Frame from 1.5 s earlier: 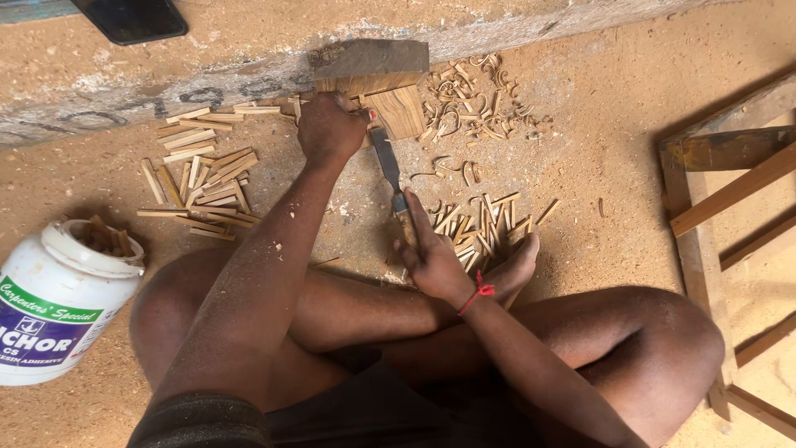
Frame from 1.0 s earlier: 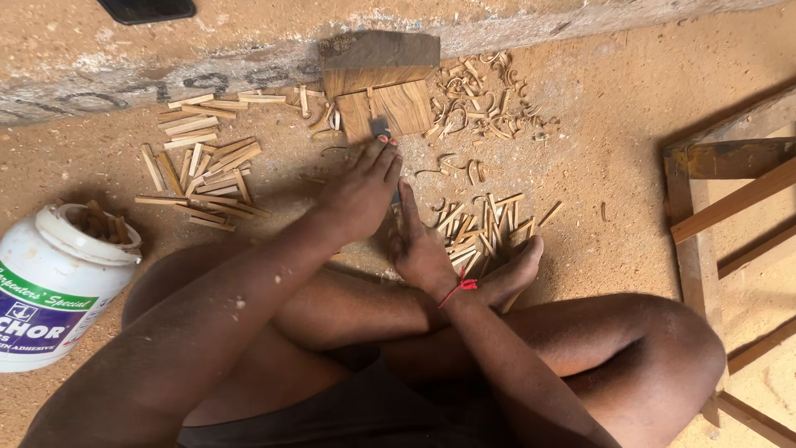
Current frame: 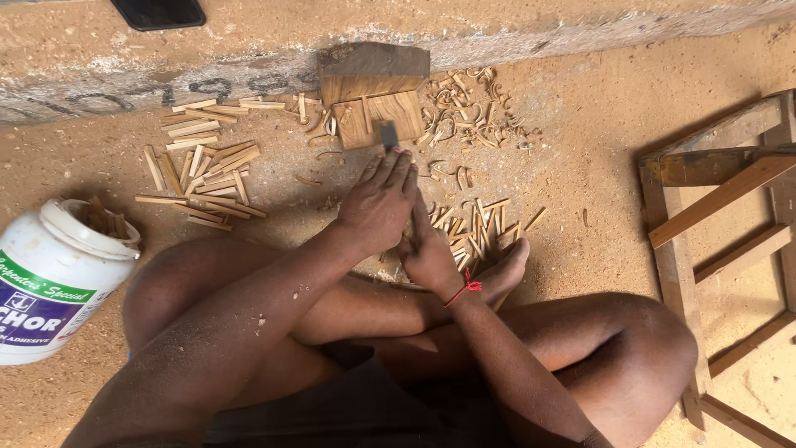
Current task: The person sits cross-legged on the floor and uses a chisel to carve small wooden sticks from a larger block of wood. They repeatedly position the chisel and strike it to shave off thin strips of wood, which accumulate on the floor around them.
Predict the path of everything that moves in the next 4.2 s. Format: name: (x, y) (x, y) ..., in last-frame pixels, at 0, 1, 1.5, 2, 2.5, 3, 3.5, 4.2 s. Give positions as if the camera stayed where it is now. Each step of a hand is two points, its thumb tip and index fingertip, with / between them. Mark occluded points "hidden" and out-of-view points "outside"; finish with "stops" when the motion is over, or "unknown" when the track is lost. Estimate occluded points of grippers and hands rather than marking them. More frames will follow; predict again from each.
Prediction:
wood-handled chisel: (400, 199) (466, 173) (429, 188) (392, 202) (383, 193) (427, 154) (522, 174) (394, 198)
left hand: (393, 208)/(405, 163) (365, 124)/(351, 120) (383, 121)/(361, 121) (368, 213)/(390, 165) (369, 227)/(384, 161) (358, 171)/(372, 134) (355, 128)/(359, 119) (348, 104)/(351, 113)
right hand: (397, 240)/(418, 185) (444, 207)/(484, 162) (421, 228)/(447, 176) (390, 242)/(409, 188) (377, 237)/(403, 183) (412, 195)/(445, 139) (497, 212)/(538, 155) (389, 235)/(410, 185)

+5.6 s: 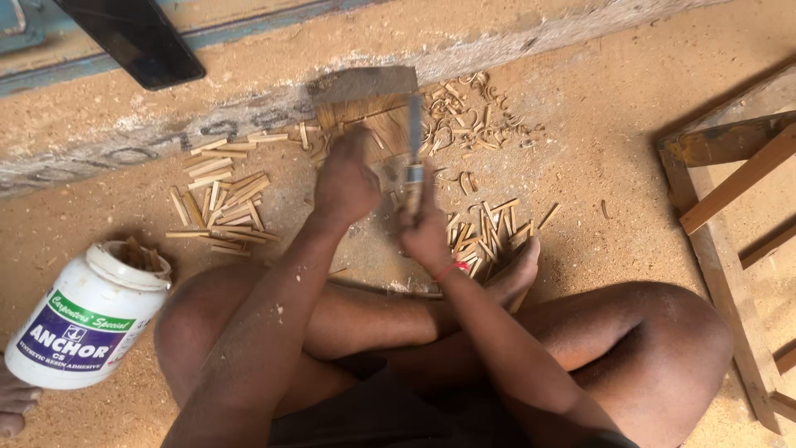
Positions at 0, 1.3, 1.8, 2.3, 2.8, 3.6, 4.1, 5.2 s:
wood-handled chisel: (414, 173) (578, 171) (556, 171) (542, 175) (545, 175) (517, 184) (442, 210) (392, 219)
small pale wooden stick: hidden hidden hidden hidden hidden (338, 126) (363, 133) (364, 131)
left hand: (374, 160)/(366, 132) (323, 148)/(331, 140) (235, 175)/(244, 166) (193, 181)/(186, 191) (212, 207)/(196, 201) (354, 146)/(344, 138) (362, 134)/(350, 136) (377, 240)/(387, 181)
right hand: (403, 211)/(428, 157) (542, 218)/(600, 153) (526, 222)/(578, 155) (515, 227)/(561, 157) (517, 227)/(566, 159) (494, 231)/(536, 165) (440, 257)/(457, 199) (395, 266)/(408, 208)

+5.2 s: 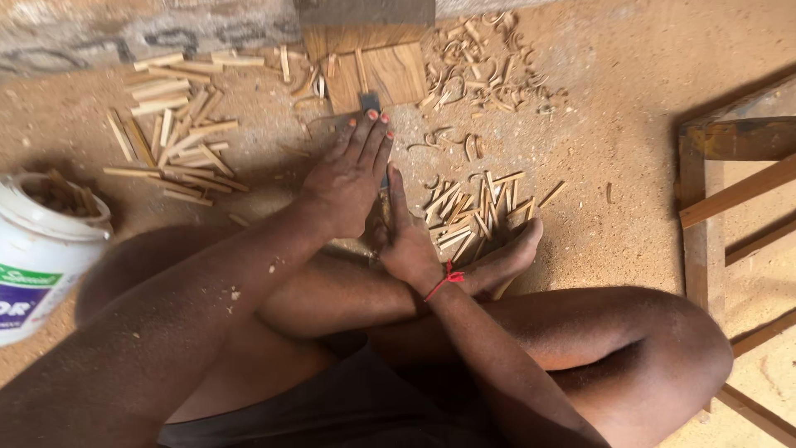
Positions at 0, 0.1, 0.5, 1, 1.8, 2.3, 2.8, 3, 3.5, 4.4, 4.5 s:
wood-handled chisel: (382, 178) (380, 177) (373, 158) (403, 121) (433, 145) (415, 164) (392, 175) (393, 177) (384, 172) (550, 132) (564, 156)
left hand: (363, 200)/(382, 133) (360, 207)/(381, 131) (363, 200)/(376, 109) (350, 129)/(349, 81) (375, 80)/(354, 74) (370, 68)/(353, 65) (368, 75)/(353, 70) (379, 172)/(390, 129) (366, 210)/(383, 128) (376, 94)/(353, 88) (365, 85)/(343, 67)
right hand: (380, 229)/(402, 167) (377, 228)/(399, 166) (363, 211)/(391, 147) (391, 175)/(423, 108) (424, 195)/(453, 128) (410, 210)/(433, 143) (389, 219)/(408, 158) (390, 222)/(409, 158) (380, 216)/(406, 155) (518, 192)/(574, 119) (533, 211)/(598, 130)

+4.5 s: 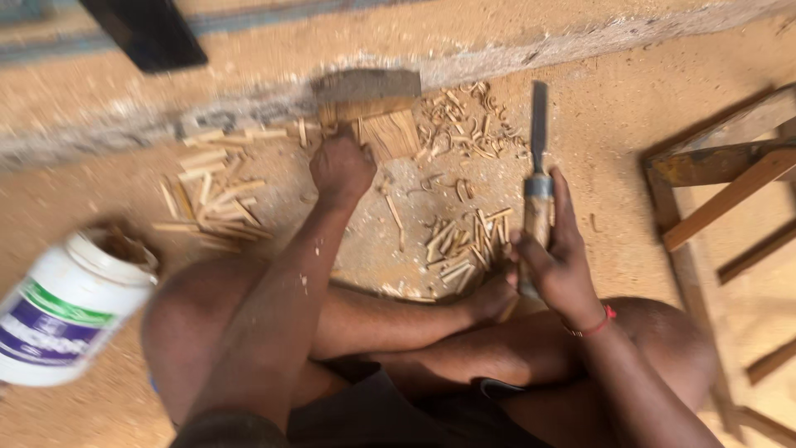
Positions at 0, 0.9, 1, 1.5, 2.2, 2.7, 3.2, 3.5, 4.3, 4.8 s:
wood-handled chisel: (537, 189) (567, 186) (568, 187) (555, 187) (526, 188) (524, 190) (516, 194) (513, 193) stops
small tan wooden stick: hidden hidden hidden hidden hidden hidden (238, 166) (219, 177) hidden hidden
left hand: (368, 147)/(349, 134) (423, 230)/(437, 200) (404, 213)/(413, 188) (391, 203)/(390, 193) (194, 161)/(199, 156) (227, 161)/(230, 156) (232, 151)/(237, 148) (219, 165)/(217, 161) (138, 178)/(127, 182) (184, 203)/(164, 203)
right hand: (518, 238)/(561, 167) (529, 242)/(592, 180) (529, 240)/(595, 179) (522, 235)/(579, 173) (497, 241)/(547, 171) (499, 243)/(548, 177) (491, 247)/(537, 177) (488, 246)/(534, 177) stops

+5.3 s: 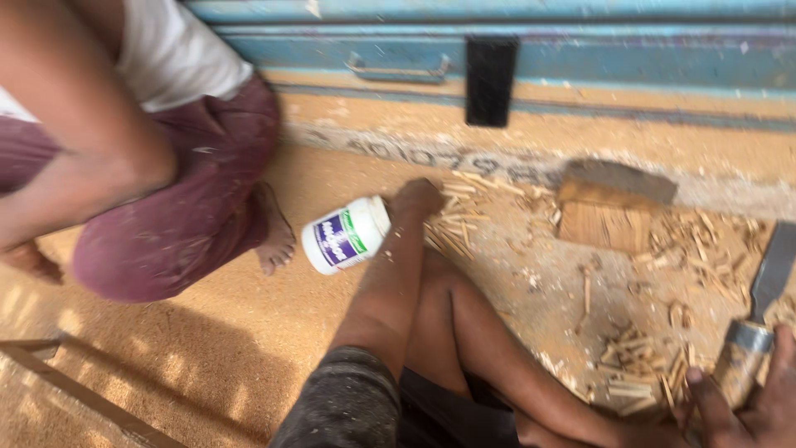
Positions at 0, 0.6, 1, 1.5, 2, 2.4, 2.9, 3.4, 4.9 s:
wood-handled chisel: (750, 333) (724, 316) (727, 333) (707, 343) (630, 326) (591, 311) (584, 309) (579, 295) (590, 311)
left hand: (440, 198)/(432, 193) (550, 233)/(536, 228) (578, 232)/(557, 218) (588, 234)/(568, 226) (595, 230)/(575, 220) (595, 229)/(576, 218) (578, 295)/(587, 279) (554, 317)/(597, 263) (601, 230)/(583, 226)
right hand: (696, 376)/(784, 347) (676, 346)/(743, 310) (678, 387)/(743, 342) (664, 386)/(736, 342) (601, 361)/(652, 322) (572, 347)/(613, 303) (569, 347)/(609, 299) (561, 329)/(602, 290) (573, 345)/(613, 304)

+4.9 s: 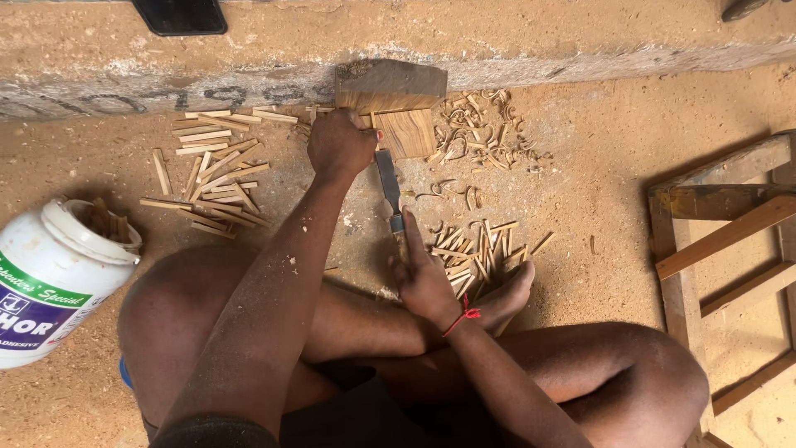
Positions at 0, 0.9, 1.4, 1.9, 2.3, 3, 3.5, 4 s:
wood-handled chisel: (397, 224) (385, 188) (400, 218) (394, 223) (382, 191) (504, 226) (578, 226) (547, 226)
small yellow-brown wooden stick: (374, 126) (375, 130) (375, 132) (375, 132) (375, 140) (377, 152) (401, 196) hidden
left hand: (380, 136)/(363, 135) (373, 221)/(388, 152) (381, 217)/(404, 176) (377, 249)/(393, 187) (371, 210)/(384, 142) (374, 147)/(377, 140) (405, 204)/(417, 194) (207, 113)/(217, 110)
right hand: (393, 262)/(413, 209) (379, 219)/(402, 169) (394, 257)/(417, 203) (392, 271)/(413, 214) (372, 233)/(398, 175) (489, 276)/(524, 212) (544, 271)/(600, 222) (520, 274)/(569, 216)

